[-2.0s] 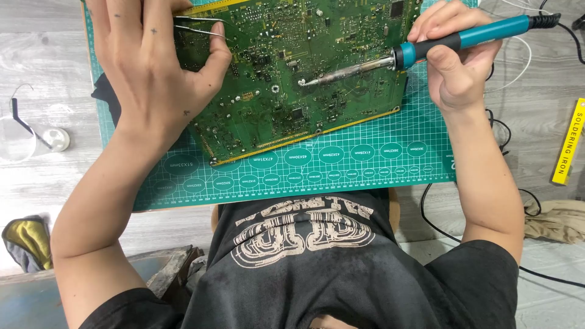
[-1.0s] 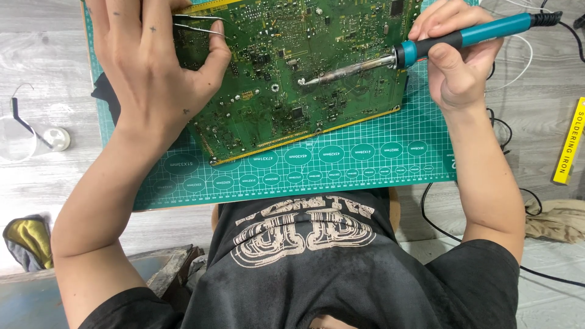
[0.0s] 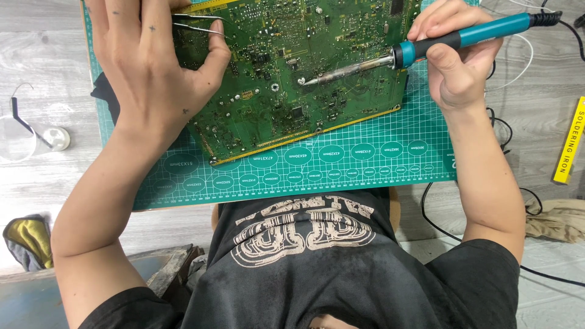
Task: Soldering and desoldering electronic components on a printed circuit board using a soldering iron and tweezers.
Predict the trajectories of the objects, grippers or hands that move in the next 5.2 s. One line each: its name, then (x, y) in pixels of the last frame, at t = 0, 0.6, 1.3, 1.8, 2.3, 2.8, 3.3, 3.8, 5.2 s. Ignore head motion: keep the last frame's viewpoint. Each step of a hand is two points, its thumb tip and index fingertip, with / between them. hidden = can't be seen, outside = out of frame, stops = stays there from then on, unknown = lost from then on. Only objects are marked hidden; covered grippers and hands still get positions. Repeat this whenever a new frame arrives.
teal soldering iron: (418, 50) (421, 49) (420, 49) (422, 48) (419, 49) (418, 50) (419, 48) (420, 49) (401, 40)
curved metal tweezers: (186, 21) (186, 21) (186, 21) (186, 21) (186, 21) (186, 20) (186, 20) (186, 21) (212, 29)
left hand: (208, 17)/(175, 11) (210, 16)/(174, 7) (210, 14)/(170, 2) (211, 15)/outside (211, 14)/outside (211, 14)/outside (210, 15)/outside (209, 16)/outside (231, 32)/(198, 35)
right hand: (434, 49)/(433, 36) (437, 46)/(437, 35) (437, 48)/(435, 34) (440, 44)/(439, 32) (437, 48)/(435, 34) (435, 49)/(435, 35) (436, 47)/(436, 32) (438, 46)/(436, 33) (410, 20)/(412, 31)

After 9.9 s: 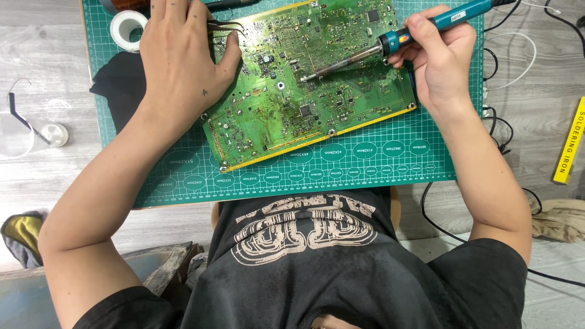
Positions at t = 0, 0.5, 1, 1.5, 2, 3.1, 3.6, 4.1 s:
teal soldering iron: (403, 37) (403, 38) (403, 38) (404, 36) (405, 35) (411, 34) (442, 40) (431, 45)
curved metal tweezers: (214, 26) (214, 25) (214, 26) (214, 25) (214, 25) (211, 24) (186, 17) (187, 20)
left hand: (232, 29)/(202, 26) (231, 28)/(203, 21) (231, 30)/(203, 20) (231, 29)/(202, 23) (230, 29)/(202, 22) (230, 29)/(202, 19) (211, 8)/outside (208, 12)/(175, 9)
right hand: (411, 20)/(413, 29) (411, 20)/(413, 29) (411, 19)/(414, 28) (412, 18)/(415, 26) (414, 17)/(415, 26) (424, 13)/(426, 23) (467, 19)/(457, 24) (454, 28)/(449, 26)

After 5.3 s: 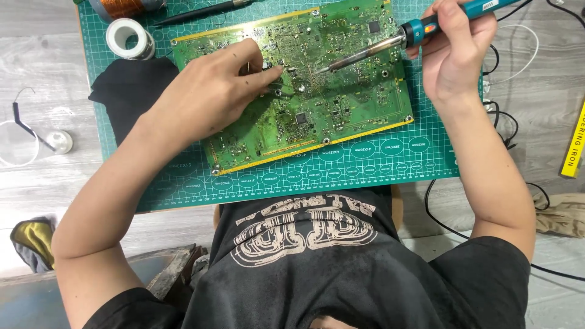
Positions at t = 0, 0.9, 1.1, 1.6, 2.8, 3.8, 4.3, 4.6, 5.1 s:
teal soldering iron: (424, 28) (425, 29) (425, 29) (421, 32) (406, 41) (411, 38) stops
curved metal tweezers: (269, 83) (272, 86) (277, 92) (276, 87) (270, 82) (270, 83) (276, 90) stops
left hand: (259, 85)/(276, 67) (279, 92)/(282, 77) (281, 98)/(285, 83) (280, 86)/(281, 79) (272, 76)/(272, 71) (275, 85)/(268, 76) (280, 88)/(272, 85) (273, 75)/(275, 75) (274, 89)/(278, 75)
right hand: (443, 6)/(434, 19) (445, 7)/(437, 22) (445, 7)/(437, 20) (438, 7)/(430, 22) (419, 15)/(422, 24) (424, 15)/(426, 29) (424, 15)/(423, 29) (424, 14)/(423, 28) (425, 11)/(428, 30)

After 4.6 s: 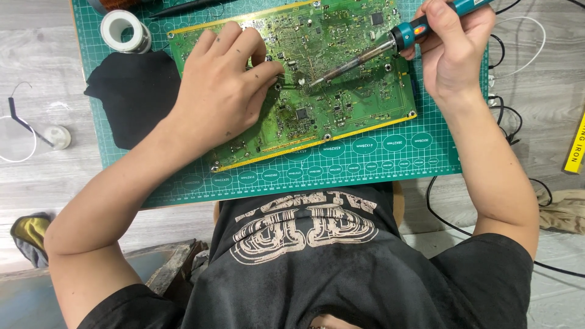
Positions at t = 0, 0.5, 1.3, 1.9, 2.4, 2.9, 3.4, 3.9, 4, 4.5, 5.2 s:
teal soldering iron: (416, 31) (419, 29) (419, 30) (419, 29) (417, 30) (412, 30) (405, 35) stops
left hand: (273, 69)/(275, 69) (274, 83)/(278, 69) (281, 90)/(278, 82) (277, 87)/(269, 81) (276, 82)/(274, 70) (278, 83)/(274, 72) (272, 78)/(276, 63) (274, 79)/(278, 67) stops
right hand: (430, 5)/(428, 19) (431, 2)/(433, 21) (432, 1)/(431, 21) (432, 0)/(433, 20) (431, 2)/(431, 20) (425, 6)/(424, 16) (418, 10)/(419, 19) stops

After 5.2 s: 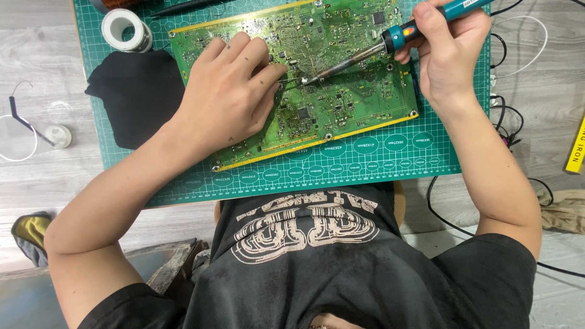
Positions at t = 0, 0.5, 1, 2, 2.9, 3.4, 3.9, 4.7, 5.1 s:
teal soldering iron: (406, 33) (408, 32) (407, 33) (421, 24) (428, 20) (427, 21) (429, 20) (461, 14) (451, 34)
curved metal tweezers: (279, 83) (279, 83) (279, 83) (276, 75) (280, 84) (279, 84) (270, 72) (176, 10) (168, 20)
left hand: (275, 79)/(277, 68) (275, 78)/(277, 68) (276, 78)/(278, 68) (271, 76)/(276, 63) (272, 73)/(281, 70) (277, 84)/(283, 71) (271, 75)/(273, 62) (218, 5)/(184, 10) (208, 8)/(175, 13)
right hand: (419, 9)/(420, 18) (419, 8)/(425, 20) (419, 8)/(425, 21) outside/(440, 15) outside/(447, 10) outside/(444, 9) outside/(447, 8) outside outside/(468, 12)

